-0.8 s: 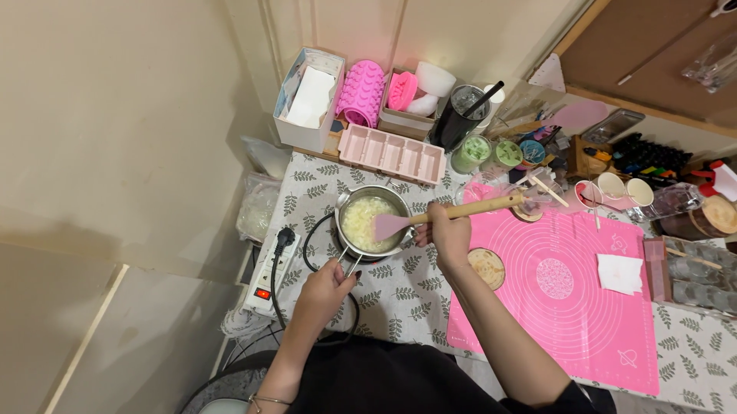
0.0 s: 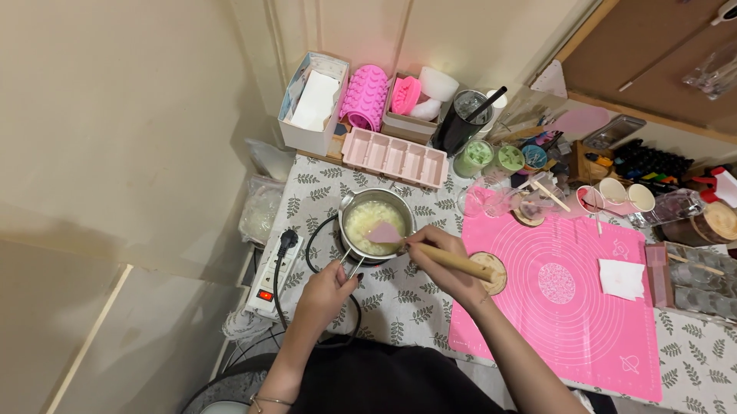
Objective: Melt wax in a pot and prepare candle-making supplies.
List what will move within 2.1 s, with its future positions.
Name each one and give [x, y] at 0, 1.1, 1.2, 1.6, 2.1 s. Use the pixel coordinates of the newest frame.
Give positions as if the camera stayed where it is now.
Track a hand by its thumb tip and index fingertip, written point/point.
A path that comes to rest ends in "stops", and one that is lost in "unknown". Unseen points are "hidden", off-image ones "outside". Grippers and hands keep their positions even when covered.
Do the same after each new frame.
pink silicone spatula with wooden handle: [426, 251] [424, 231] [436, 229] [432, 220] [426, 213]
right hand: [410, 248]/[407, 247] [407, 230]/[403, 231] [417, 233]/[413, 234] [413, 216]/[409, 220] [407, 209]/[407, 213]

